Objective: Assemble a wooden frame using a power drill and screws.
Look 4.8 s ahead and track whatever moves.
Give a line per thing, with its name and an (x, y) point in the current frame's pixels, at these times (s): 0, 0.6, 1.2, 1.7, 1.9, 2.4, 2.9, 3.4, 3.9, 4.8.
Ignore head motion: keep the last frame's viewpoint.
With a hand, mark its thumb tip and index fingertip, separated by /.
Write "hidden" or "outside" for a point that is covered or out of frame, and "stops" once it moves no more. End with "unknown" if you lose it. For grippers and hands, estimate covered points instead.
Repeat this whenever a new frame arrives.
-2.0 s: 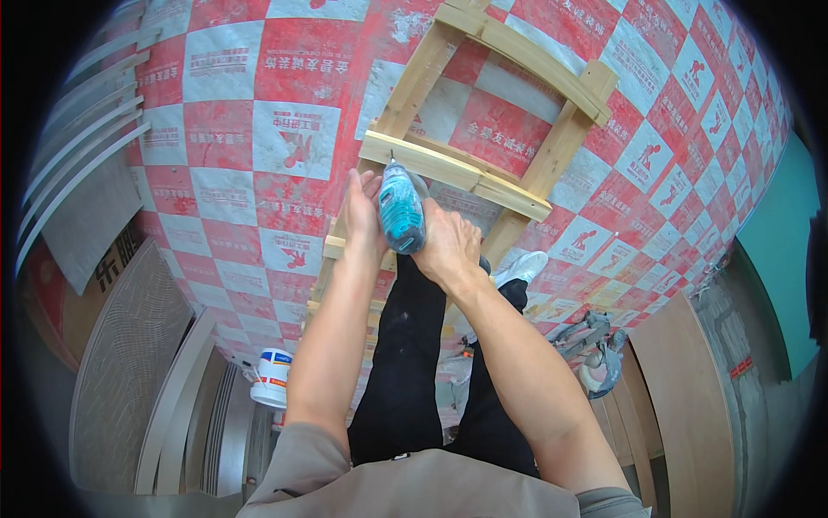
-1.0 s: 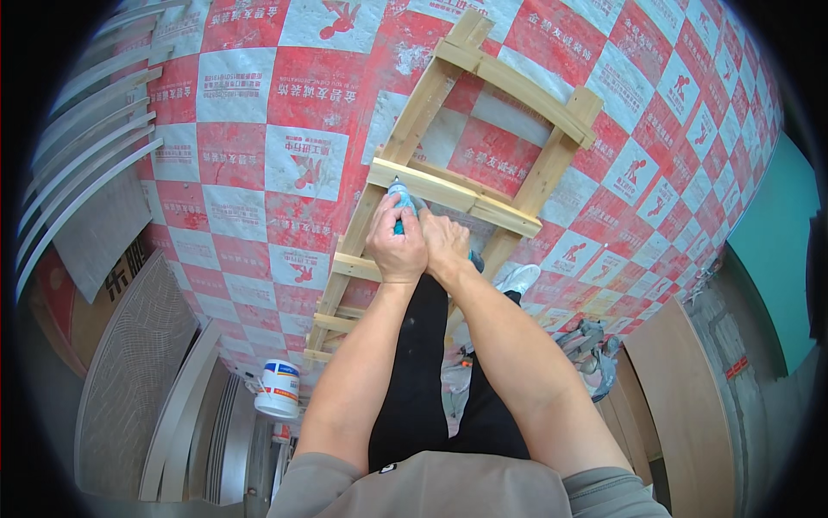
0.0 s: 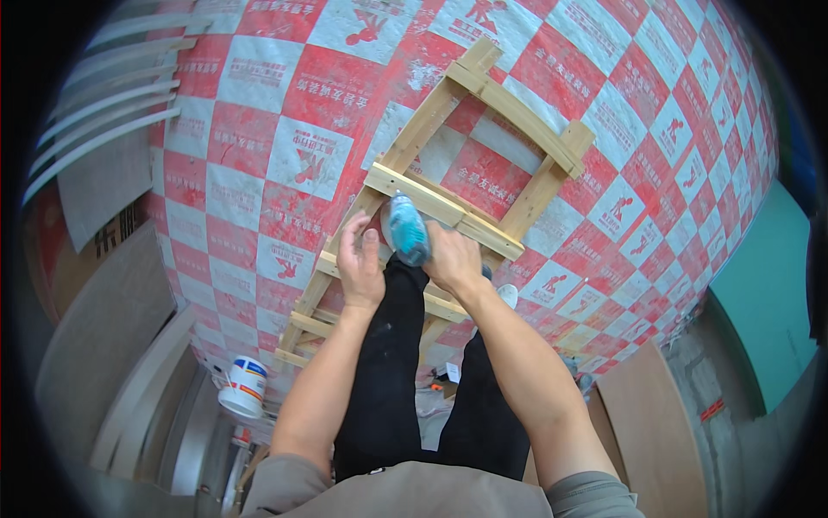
teal cordless drill: (408, 231) (602, 281) (562, 286) (558, 333) (543, 348) (538, 351) (537, 345) (536, 347) (531, 349) (563, 343)
bunch of black screws: hidden hidden hidden hidden hidden hidden (453, 379) (453, 400) (463, 370) (499, 335)
left hand: (372, 230)/(367, 221) (452, 404)/(452, 404) (482, 389)/(480, 388) (450, 362)/(452, 362) (453, 357)/(454, 360) (455, 361)/(455, 362) (453, 379)/(452, 379) (446, 398)/(452, 400) (456, 367)/(461, 366) (488, 325)/(490, 324)
right hand: (429, 252)/(436, 237) (606, 298)/(606, 283) (573, 303)/(574, 289) (565, 346)/(567, 341) (550, 360)/(552, 357) (546, 362)/(547, 358) (545, 356)/(549, 353) (542, 355)/(541, 350) (537, 360)/(539, 357) (562, 361)/(563, 351)

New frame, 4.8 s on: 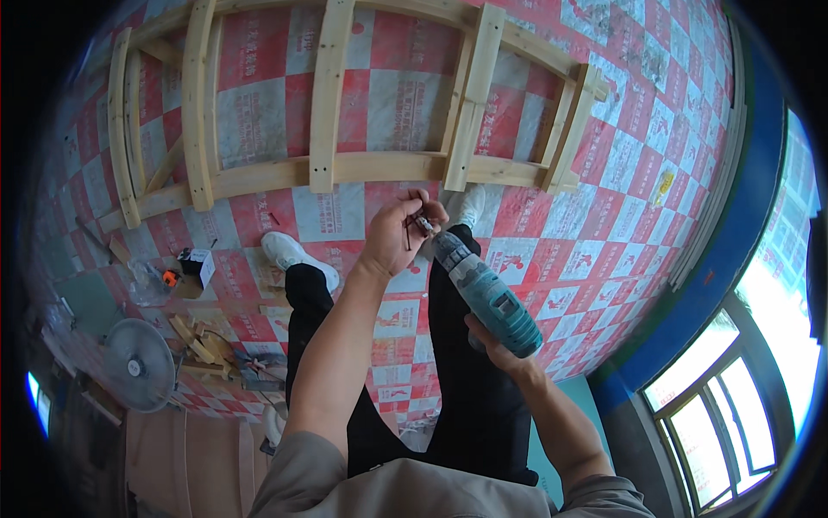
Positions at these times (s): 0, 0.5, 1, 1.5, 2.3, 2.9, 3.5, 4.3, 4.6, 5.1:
teal cordless drill: (489, 295) (550, 275) (545, 269) (505, 232) (491, 216) (488, 206) (487, 199) (479, 197) (477, 193) (532, 196)
bunch of black screws: (414, 227) (491, 204) (484, 212) (460, 205) (455, 201) (456, 252) (454, 240) (446, 245) (445, 235) (472, 178)
black screw: hidden (491, 180) (478, 197) (455, 179) (450, 174) (454, 167) (453, 165) (451, 169) (452, 166) hidden
left hand: (419, 200)/(424, 201) (495, 180)/(499, 185) (479, 184)/(483, 189) (455, 179)/(465, 183) (448, 178)/(460, 178) (461, 241)/(461, 242) (458, 236)/(463, 239) (450, 233)/(451, 241) (447, 224)/(450, 234) (456, 155)/(467, 161)
right hand: (466, 320)/(473, 309) (531, 294)/(530, 283) (529, 287)/(529, 277) (510, 251)/(511, 230) (497, 233)/(501, 219) (494, 223)/(500, 216) (492, 214)/(497, 207) (491, 209)/(493, 200) (493, 204)/(494, 192) (520, 219)/(522, 205)

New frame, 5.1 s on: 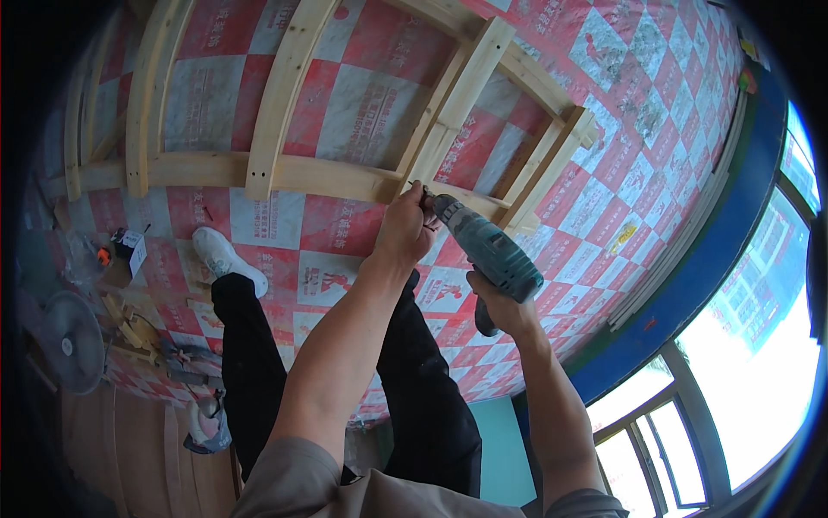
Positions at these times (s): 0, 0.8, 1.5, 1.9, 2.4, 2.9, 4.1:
teal cordless drill: (489, 250) (579, 95) (567, 82) (565, 69) (547, 54) (539, 55) (529, 48)
left hand: (413, 180)/(424, 191) (499, 50)/(510, 55) (494, 47)/(502, 55) (495, 46)/(496, 58) (600, 79)/(593, 40) (587, 73)/(575, 38) (576, 67)/(559, 29)
right hand: (469, 274)/(475, 256) (559, 119)/(558, 104) (552, 104)/(555, 89) (551, 94)/(552, 82) (544, 96)/(553, 82) (536, 101)/(552, 85) (545, 92)/(551, 68)

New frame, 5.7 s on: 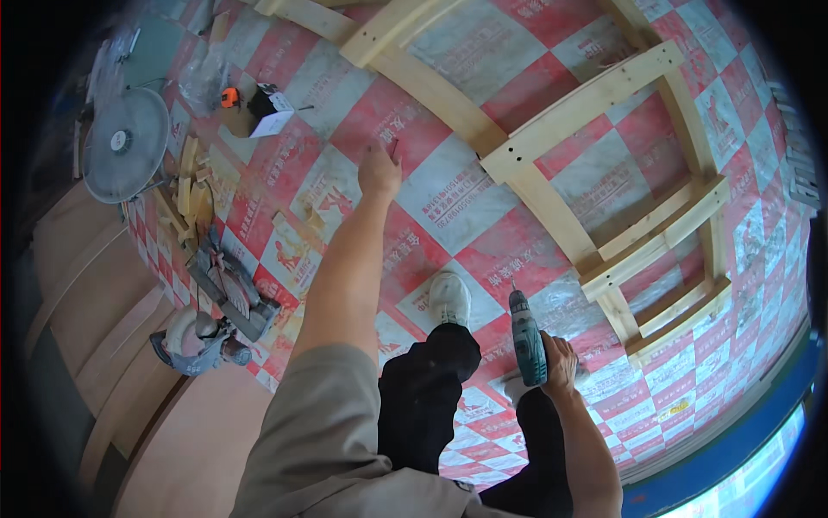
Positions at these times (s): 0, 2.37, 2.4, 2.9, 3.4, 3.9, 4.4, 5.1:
teal cordless drill: (527, 341) (635, 361) (643, 366) (676, 404) (642, 378) (618, 373) stops
short wooden slat: (681, 321) (681, 321) (681, 321) (681, 321) (681, 321) (658, 288) (663, 296) (667, 302)
black screw: (395, 148) (634, 188) (665, 214) (730, 337) (679, 361) (651, 370) stops
left hand: (392, 154)/(383, 151) (611, 182)/(612, 197) (650, 213)/(646, 228) (730, 365)/(725, 367) (712, 308)/(705, 302) (719, 261)/(711, 246) (722, 265)/(711, 252) (727, 271)/(713, 256)
right hand: (536, 348)/(542, 326) (635, 372)/(654, 350) (641, 377)/(662, 356) (668, 409)/(683, 396) (632, 385)/(646, 383) (596, 382)/(609, 380) (614, 338)/(606, 330) (616, 340)/(610, 334)

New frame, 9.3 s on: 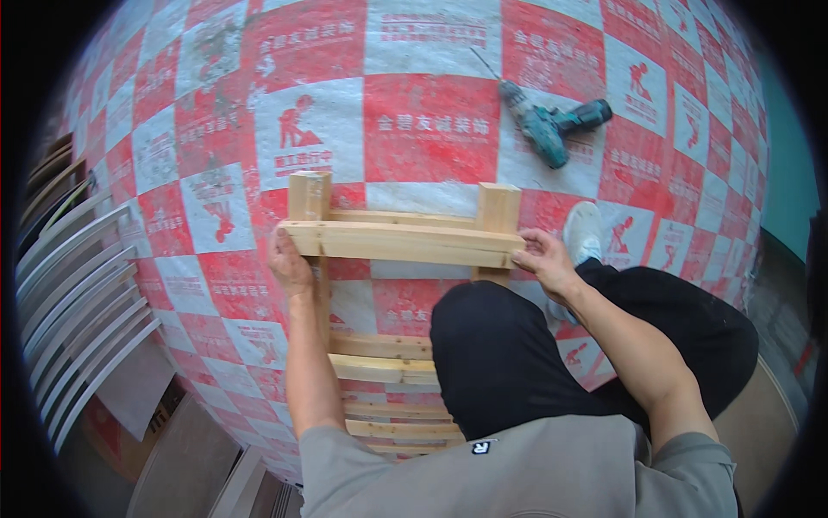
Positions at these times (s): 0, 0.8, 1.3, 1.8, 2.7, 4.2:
teal cordless drill: (538, 127) (538, 127) (538, 127) (538, 127) (535, 125) (585, 310)
black screw: (479, 56) (479, 56) (479, 56) (479, 56) (480, 53) (499, 260)
left hand: (279, 229)/(293, 224) (269, 229)/(284, 225) (271, 228)/(286, 225) (271, 226)/(286, 227) (291, 293)/(296, 279) (501, 252)/(515, 255)
right hand: (513, 256)/(514, 237) (504, 253)/(508, 242) (503, 252)/(507, 240) (505, 250)/(511, 236) (562, 128)/(543, 102) (598, 342)/(600, 306)

